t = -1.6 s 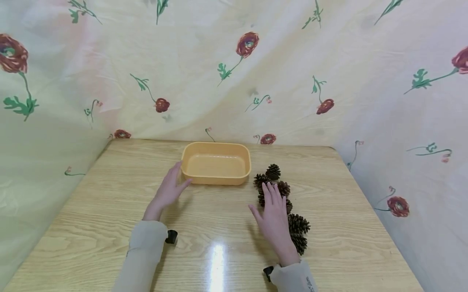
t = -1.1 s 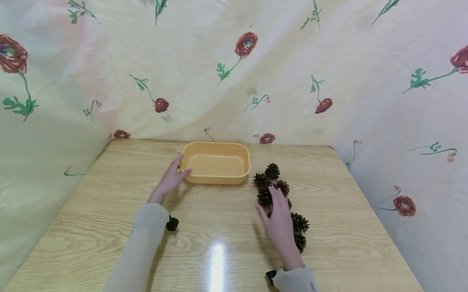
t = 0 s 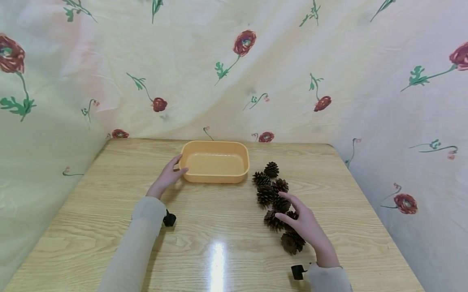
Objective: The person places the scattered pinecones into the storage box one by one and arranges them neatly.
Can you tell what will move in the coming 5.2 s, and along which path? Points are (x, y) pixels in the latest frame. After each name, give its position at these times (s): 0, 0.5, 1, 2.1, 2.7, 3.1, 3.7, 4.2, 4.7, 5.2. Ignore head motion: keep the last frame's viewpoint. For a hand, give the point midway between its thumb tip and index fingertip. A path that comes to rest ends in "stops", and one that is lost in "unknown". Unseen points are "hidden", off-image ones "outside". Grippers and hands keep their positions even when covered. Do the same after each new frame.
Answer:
orange plastic storage box: (214, 161) (215, 162) (214, 162) (214, 162) (214, 162) (214, 162) (210, 166) (209, 170) (208, 177) (208, 183)
brown pinecone: (292, 242) (292, 242) (292, 242) (293, 238) (292, 234) (292, 234) (294, 233) (293, 224) (287, 219) (283, 216)
left hand: (192, 161) (192, 161) (192, 161) (192, 162) (192, 162) (192, 163) (188, 168) (185, 173) (184, 179) (183, 185)
right hand: (285, 203) (293, 209) (302, 214) (301, 235) (303, 230) (303, 231) (307, 230) (308, 223) (302, 219) (297, 216)

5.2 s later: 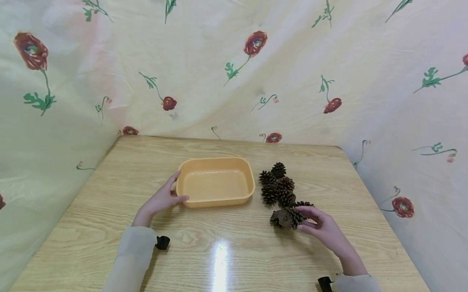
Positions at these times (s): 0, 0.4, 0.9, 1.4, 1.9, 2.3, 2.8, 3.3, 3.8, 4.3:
orange plastic storage box: (216, 182) (218, 186) (221, 192) (224, 198) (225, 204) stops
brown pinecone: (291, 217) (289, 216) (287, 215) (283, 214) (277, 215) (275, 216) (271, 212) (260, 205) (248, 200) (236, 198)
left hand: (192, 183) (193, 187) (196, 192) (198, 197) (198, 203) (199, 206) (198, 201) stops
right hand: (304, 217) (302, 216) (301, 215) (297, 214) (290, 214) (288, 215) (283, 211) (272, 205) (259, 200) (246, 198)

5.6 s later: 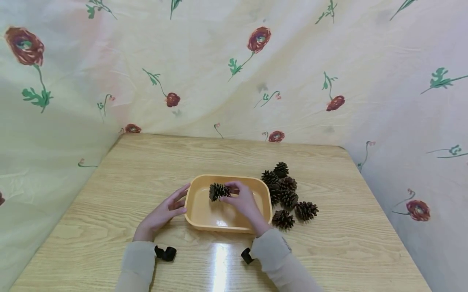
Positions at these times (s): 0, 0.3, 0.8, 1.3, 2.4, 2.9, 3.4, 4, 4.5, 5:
right hand: (230, 192) (228, 192) (225, 193) (224, 195) (226, 196) (229, 194) (238, 190) (259, 191) (283, 201) (293, 211)

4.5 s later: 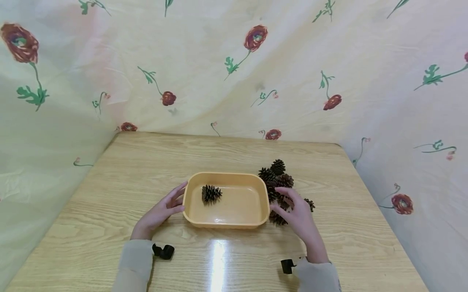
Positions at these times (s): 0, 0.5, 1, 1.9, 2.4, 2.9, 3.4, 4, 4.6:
brown pinecone: (278, 217) (278, 217) (278, 217) (284, 210) (285, 204) (269, 197) (253, 194) (242, 194) (233, 193)
right hand: (280, 198) (290, 208) (290, 216) (295, 211) (296, 204) (281, 198) (264, 194) (251, 193) (242, 192)

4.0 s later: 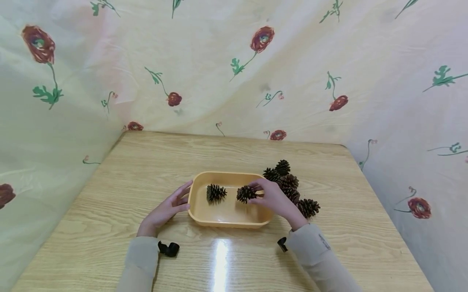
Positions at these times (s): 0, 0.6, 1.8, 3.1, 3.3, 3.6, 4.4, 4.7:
brown pinecone: (246, 194) (238, 193) (224, 195) (228, 188) (227, 188) (223, 189) stops
right hand: (256, 194) (246, 193) (233, 195) (239, 190) (238, 189) (237, 190) (243, 188) (249, 190)

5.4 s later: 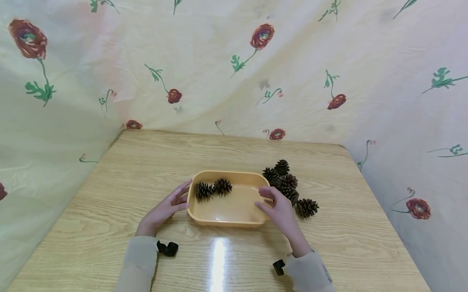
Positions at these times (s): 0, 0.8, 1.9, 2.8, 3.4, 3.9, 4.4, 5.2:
brown pinecone: (306, 208) (306, 208) (306, 208) (309, 206) (313, 198) (287, 186) (264, 179) (244, 181)
right hand: (265, 197) (295, 201) (321, 205) (320, 208) (323, 200) (298, 189) (275, 181) (253, 182)

